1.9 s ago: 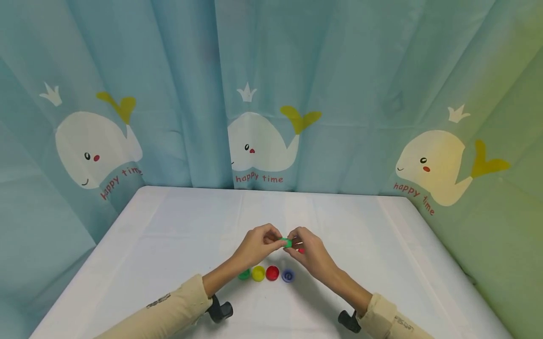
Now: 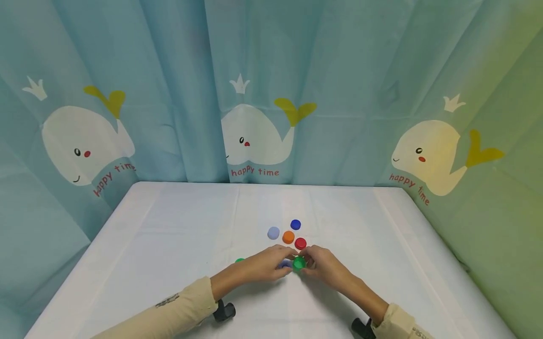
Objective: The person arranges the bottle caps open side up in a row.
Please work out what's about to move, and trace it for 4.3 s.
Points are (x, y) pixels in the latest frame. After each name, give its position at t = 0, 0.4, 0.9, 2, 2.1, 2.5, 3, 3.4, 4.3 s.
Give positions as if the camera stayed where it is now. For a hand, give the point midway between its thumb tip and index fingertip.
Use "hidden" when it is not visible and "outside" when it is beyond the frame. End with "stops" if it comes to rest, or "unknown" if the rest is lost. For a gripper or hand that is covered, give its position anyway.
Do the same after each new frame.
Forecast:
left hand: (294, 265) (297, 266) (297, 268) (277, 242) (274, 236) (270, 233) (271, 236) (273, 230) (277, 226)
right hand: (300, 266) (300, 270) (300, 272) (292, 245) (287, 241) (280, 234) (276, 236) (277, 232) (280, 228)

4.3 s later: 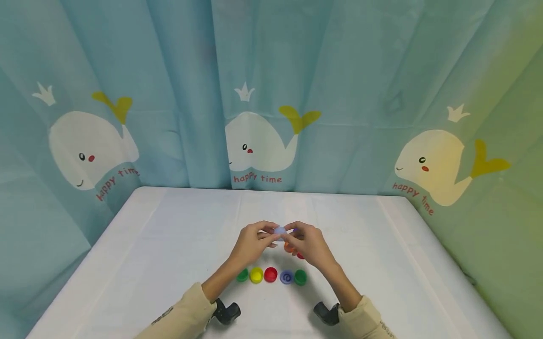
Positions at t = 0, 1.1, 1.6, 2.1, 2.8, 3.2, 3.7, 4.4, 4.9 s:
pale blue bottle cap: (279, 233) (287, 231) (288, 231) (296, 241) (310, 259) (314, 267) (314, 270) stops
left hand: (279, 233) (282, 232) (285, 234) (292, 240) (300, 258) (304, 267) (306, 271) (306, 274) (306, 275)
right hand: (282, 235) (286, 234) (290, 234) (297, 245) (311, 262) (316, 272) (315, 276) stops

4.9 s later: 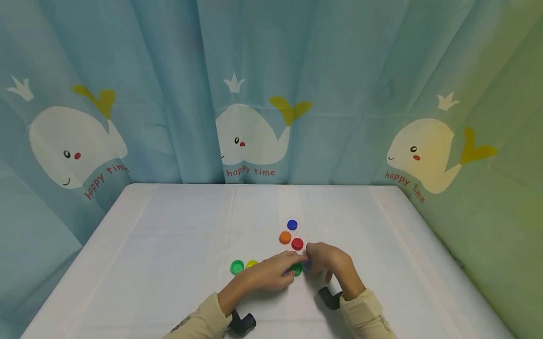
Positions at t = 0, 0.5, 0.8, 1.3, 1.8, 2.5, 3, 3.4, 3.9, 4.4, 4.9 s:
dark blue bottle cap: (292, 225) (292, 225) (292, 225) (292, 225) (292, 225) (294, 223) (293, 218) (292, 214) (291, 211) (289, 213) (288, 226)
left hand: (301, 267) (298, 261) (284, 248) (277, 224) (285, 214) (291, 227) (290, 220) (291, 216) (287, 211) (286, 213) (287, 227)
right hand: (310, 271) (311, 266) (311, 250) (303, 227) (295, 221) (294, 229) (294, 222) (292, 219) (290, 215) (290, 212) (290, 225)

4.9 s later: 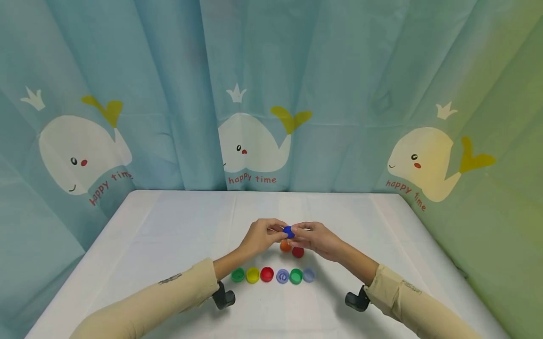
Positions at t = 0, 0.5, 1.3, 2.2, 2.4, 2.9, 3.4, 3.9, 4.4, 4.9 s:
dark blue bottle cap: (288, 232) (288, 244) (299, 256) (306, 268) (308, 264) (315, 259) (321, 264) (322, 266) stops
left hand: (287, 233) (289, 246) (296, 257) (303, 267) (302, 265) (307, 262) (316, 267) stops
right hand: (291, 231) (290, 245) (298, 257) (304, 269) (307, 267) (315, 262) (322, 265) (323, 268) (323, 272) (323, 273)

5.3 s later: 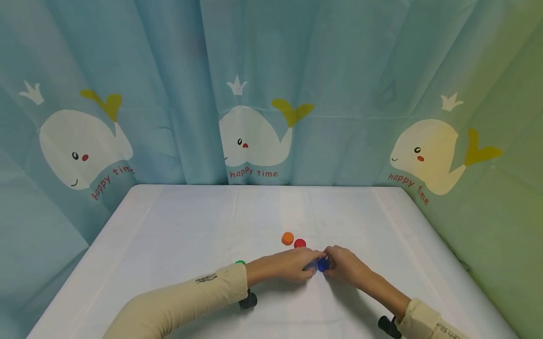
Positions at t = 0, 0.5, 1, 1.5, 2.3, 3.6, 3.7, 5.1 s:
orange bottle cap: (288, 238) (288, 238) (288, 238) (287, 237) (284, 226) (284, 215) stops
left hand: (320, 263) (290, 241) (285, 238) (286, 239) (284, 226) (284, 215) stops
right hand: (325, 266) (313, 248) (292, 240) (289, 240) (285, 229) (285, 220) stops

